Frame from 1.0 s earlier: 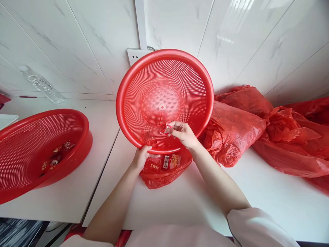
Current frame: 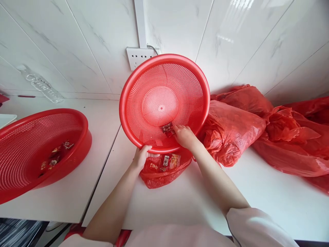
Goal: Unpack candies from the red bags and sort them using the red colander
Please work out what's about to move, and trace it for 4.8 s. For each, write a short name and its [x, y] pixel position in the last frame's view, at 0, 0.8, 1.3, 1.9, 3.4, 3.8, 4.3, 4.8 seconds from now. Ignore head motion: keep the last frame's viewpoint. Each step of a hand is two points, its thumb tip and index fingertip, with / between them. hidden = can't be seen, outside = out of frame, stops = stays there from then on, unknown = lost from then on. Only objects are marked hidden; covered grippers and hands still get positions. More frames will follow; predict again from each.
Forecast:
red plastic colander: [164, 104] [161, 102] [159, 101] [166, 102] [160, 101] [144, 98] [142, 71] [183, 66]
red plastic colander: [40, 152] [40, 152] [40, 152] [40, 152] [40, 152] [40, 152] [40, 152] [11, 161]
red and white candy packet: [172, 131] [167, 124] [170, 129] hidden hidden hidden hidden hidden
dark red and white candy packet: [166, 128] [166, 128] [166, 128] [167, 130] [165, 138] [159, 150] stops
left hand: [152, 145]/[155, 142] [151, 145]/[154, 140] [151, 144]/[153, 141] [151, 146]/[155, 143] [148, 144]/[151, 141] [144, 141]/[146, 140] [129, 138]/[126, 128] [97, 141]/[76, 143]
right hand: [176, 133]/[172, 129] [169, 128]/[165, 127] [170, 134]/[166, 130] [169, 135]/[165, 129] [170, 137]/[164, 136] [170, 137]/[165, 137] [181, 125]/[180, 119] [196, 116]/[200, 113]

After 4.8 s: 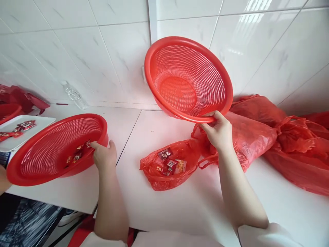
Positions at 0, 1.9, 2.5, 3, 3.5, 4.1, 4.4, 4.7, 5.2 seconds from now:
red plastic colander: [187, 81] [65, 154] stops
red plastic colander: [59, 149] [152, 122] [152, 117] stops
small red plastic bag with candies: [170, 165] [170, 165] [170, 168] [174, 167] [173, 154] [180, 158] [177, 148] [176, 154] [173, 159]
left hand: [114, 141]/[98, 141] [144, 141]/[134, 126] [150, 166]/[143, 180] [149, 160]/[150, 150] unknown
right hand: [200, 122]/[204, 120] [101, 172]/[101, 147] [196, 154]/[196, 153] [196, 141]/[197, 147] [236, 111]/[231, 119] [174, 128]/[174, 129] [194, 114]/[196, 109] [193, 120]/[187, 116] [185, 135]/[182, 129]

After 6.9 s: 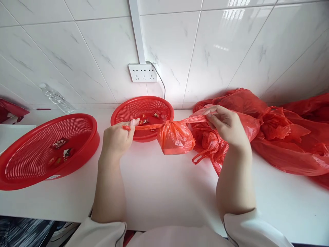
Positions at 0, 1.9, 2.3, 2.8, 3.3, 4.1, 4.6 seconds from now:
small red plastic bag with candies: [175, 137] outside [261, 169] stops
thin red plastic bag: hidden [278, 122] [268, 122] [293, 120] [300, 93] [198, 138] [193, 137]
left hand: [136, 122]/[142, 124] [150, 133]/[148, 130] [148, 132]/[147, 130] [148, 132]/[147, 130] [148, 133]/[147, 130] [163, 129]/[165, 128] [168, 135]/[169, 131]
right hand: [207, 115]/[203, 116] outside [273, 126]/[274, 118] [320, 102]/[322, 104] outside [238, 103]/[234, 115] [215, 119]/[213, 115]

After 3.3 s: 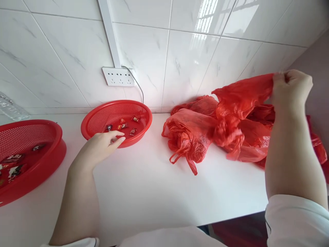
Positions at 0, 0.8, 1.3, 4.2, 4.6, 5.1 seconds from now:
thin red plastic bag: [241, 102] [169, 141] [164, 140] [145, 164] [145, 163] [140, 168]
left hand: [123, 139]/[123, 137] [136, 134]/[139, 133] [141, 139]/[142, 136] [144, 159]/[147, 160] [125, 171]/[137, 159] unknown
right hand: [287, 70]/[279, 76] [194, 110]/[194, 119] [179, 123]/[179, 120] unknown

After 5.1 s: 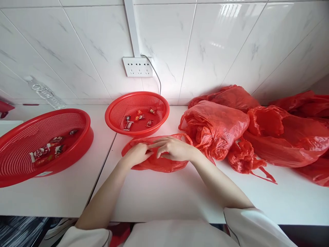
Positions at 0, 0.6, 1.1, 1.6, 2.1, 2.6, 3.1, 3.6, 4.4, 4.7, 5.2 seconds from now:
red plastic colander: [137, 114] [137, 114] [136, 113] [144, 103] [154, 104] [158, 100] [137, 97] [135, 97] [152, 98] [139, 94] [133, 93]
thin red plastic bag: [159, 156] [156, 154] [160, 148] stops
small red candy packet: hidden hidden hidden hidden [166, 126] [165, 114] [159, 123] [162, 142] stops
orange candy packet: [139, 117] [139, 117] [139, 117] [139, 117] [139, 117] hidden hidden hidden [159, 124] [164, 122] [164, 118]
right hand: [164, 155]/[157, 160] [179, 149]/[165, 142] [171, 132]/[163, 131] [166, 128]/[162, 128] [168, 127]/[165, 125] [171, 115]/[169, 113] [163, 128]/[160, 122] [165, 138]/[162, 140] [159, 126]/[158, 127] [164, 123]/[164, 126] [166, 121]/[166, 119]

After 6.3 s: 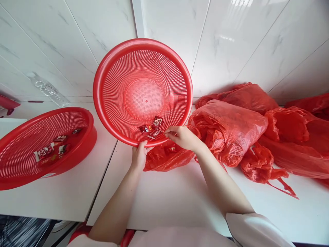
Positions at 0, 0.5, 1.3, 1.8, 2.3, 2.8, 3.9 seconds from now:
red plastic colander: [143, 93] [152, 96] [147, 93] [148, 94] stops
long dark red candy packet with white ends: [155, 134] [164, 135] [175, 126] [174, 127] [172, 131] hidden hidden
right hand: [168, 135]/[164, 136] [163, 139]/[160, 137] [170, 128]/[165, 125] [171, 125]/[168, 123] [169, 131]/[168, 121] [168, 142]/[162, 146] [160, 148]/[157, 141]

